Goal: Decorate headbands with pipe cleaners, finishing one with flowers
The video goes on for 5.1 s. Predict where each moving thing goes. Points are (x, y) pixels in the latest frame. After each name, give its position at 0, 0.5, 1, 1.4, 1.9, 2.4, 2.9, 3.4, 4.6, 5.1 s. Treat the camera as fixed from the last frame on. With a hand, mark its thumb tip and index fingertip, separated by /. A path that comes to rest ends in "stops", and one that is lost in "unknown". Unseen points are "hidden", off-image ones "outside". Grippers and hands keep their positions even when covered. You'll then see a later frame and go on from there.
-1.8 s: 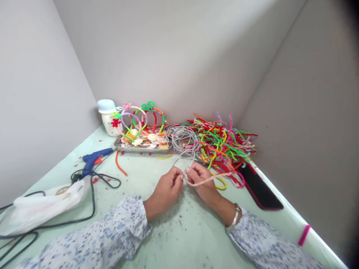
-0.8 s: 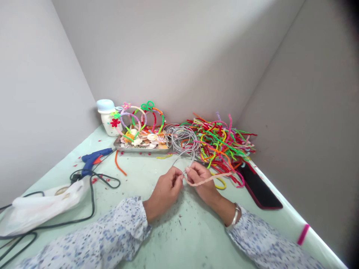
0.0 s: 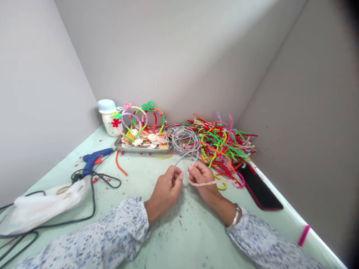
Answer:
pale pink pipe cleaner: (202, 185) (201, 188) (200, 200) (199, 201) (186, 186) (185, 183) (190, 188) (183, 175) (181, 164) (180, 163)
thin grey headband: (187, 153) (187, 158) (187, 159) (188, 162) (190, 163) (190, 162) (189, 160) (187, 156) (186, 152) (185, 151)
left hand: (182, 176)/(183, 178) (177, 172)/(179, 179) (177, 171)/(177, 184) (178, 170)/(177, 185) (179, 170)/(177, 184) (178, 169)/(177, 184) (180, 170)/(183, 181) (181, 168)/(182, 178) (179, 170)/(180, 174) (181, 171)/(179, 173)
right hand: (189, 166)/(193, 176) (182, 173)/(181, 173) (181, 175)/(180, 176) (182, 175)/(181, 177) (183, 174)/(181, 173) (183, 174)/(184, 171) (192, 165)/(189, 171) (190, 168)/(188, 172) (191, 165)/(190, 175) (190, 165)/(190, 175)

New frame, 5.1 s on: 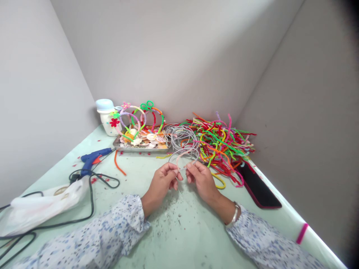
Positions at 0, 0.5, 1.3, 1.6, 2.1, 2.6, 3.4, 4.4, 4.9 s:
pale pink pipe cleaner: (179, 162) (181, 158) (189, 154) (187, 154) (185, 154) (193, 161) (199, 169) stops
left hand: (180, 170)/(178, 172) (181, 170)/(180, 172) (179, 173)/(180, 172) (179, 170)/(180, 173) (181, 170)/(180, 179) stops

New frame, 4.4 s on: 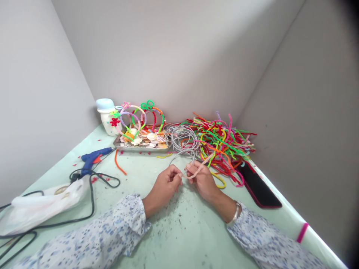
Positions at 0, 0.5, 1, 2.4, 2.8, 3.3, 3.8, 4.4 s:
pale pink pipe cleaner: (199, 169) (199, 169) (200, 175) (202, 178) (200, 188) (198, 195) (195, 195) (193, 193)
thin grey headband: (183, 152) (183, 152) (183, 152) (183, 152) (183, 152) (184, 152) (187, 157) (188, 157)
left hand: (182, 175)/(182, 179) (182, 173)/(182, 179) (181, 176)/(182, 179) (179, 172)/(180, 180) (177, 170)/(178, 178) stops
right hand: (187, 165)/(190, 173) (187, 165)/(190, 172) (186, 165)/(190, 173) (189, 162)/(187, 168) (181, 171)/(181, 173) stops

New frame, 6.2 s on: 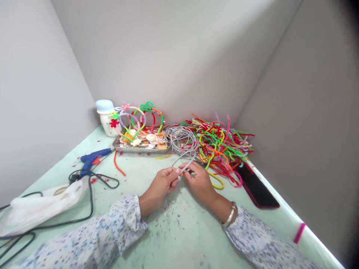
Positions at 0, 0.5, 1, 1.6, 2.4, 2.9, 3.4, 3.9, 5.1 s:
pale pink pipe cleaner: (179, 173) (179, 174) (183, 171) (183, 170) (183, 166) (182, 164) (183, 165) (180, 158) (179, 154)
left hand: (181, 169)/(182, 177) (181, 172)/(181, 177) (182, 171)/(182, 177) (181, 171)/(181, 177) (181, 172)/(180, 172) (180, 171)/(179, 173) (180, 173)/(179, 173) (175, 168)/(175, 169) (175, 164)/(174, 165)
right hand: (185, 170)/(179, 168) (184, 170)/(179, 168) (190, 163)/(190, 170) (189, 164)/(191, 172) (189, 163)/(191, 172) (188, 164)/(190, 172) (187, 164)/(189, 173) (183, 159)/(183, 169) (180, 157)/(178, 164)

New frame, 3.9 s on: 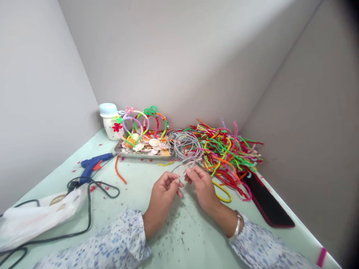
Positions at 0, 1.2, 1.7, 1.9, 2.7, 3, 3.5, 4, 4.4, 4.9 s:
pale pink pipe cleaner: (186, 168) (185, 164) (187, 166) (187, 167) (189, 172) (198, 173) (189, 163) stops
thin grey headband: (187, 161) (187, 158) (188, 160) (187, 161) (180, 159) (182, 161) stops
left hand: (180, 179)/(180, 181) (181, 175)/(179, 176) (182, 174)/(179, 176) (181, 175)/(178, 176) (186, 185)/(185, 184) (186, 184)/(186, 185) (180, 177)/(179, 177) (180, 178)/(179, 179) stops
right hand: (189, 170)/(189, 180) (186, 167)/(183, 175) (186, 167)/(183, 175) (187, 167)/(183, 174) (191, 166)/(189, 166) (192, 161)/(186, 166) (185, 168)/(182, 173) stops

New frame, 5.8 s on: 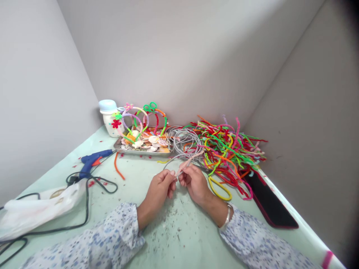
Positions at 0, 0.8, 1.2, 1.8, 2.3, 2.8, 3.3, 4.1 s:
pale pink pipe cleaner: (188, 162) (189, 162) (190, 162) (190, 163) (192, 167) (193, 170) (195, 171) (193, 186)
right hand: (183, 167)/(181, 171) (182, 167)/(181, 172) (182, 167)/(180, 172) (182, 167)/(181, 173) (184, 163)/(182, 172) (183, 164)/(182, 173) (184, 163)/(183, 172) (177, 173)/(176, 172)

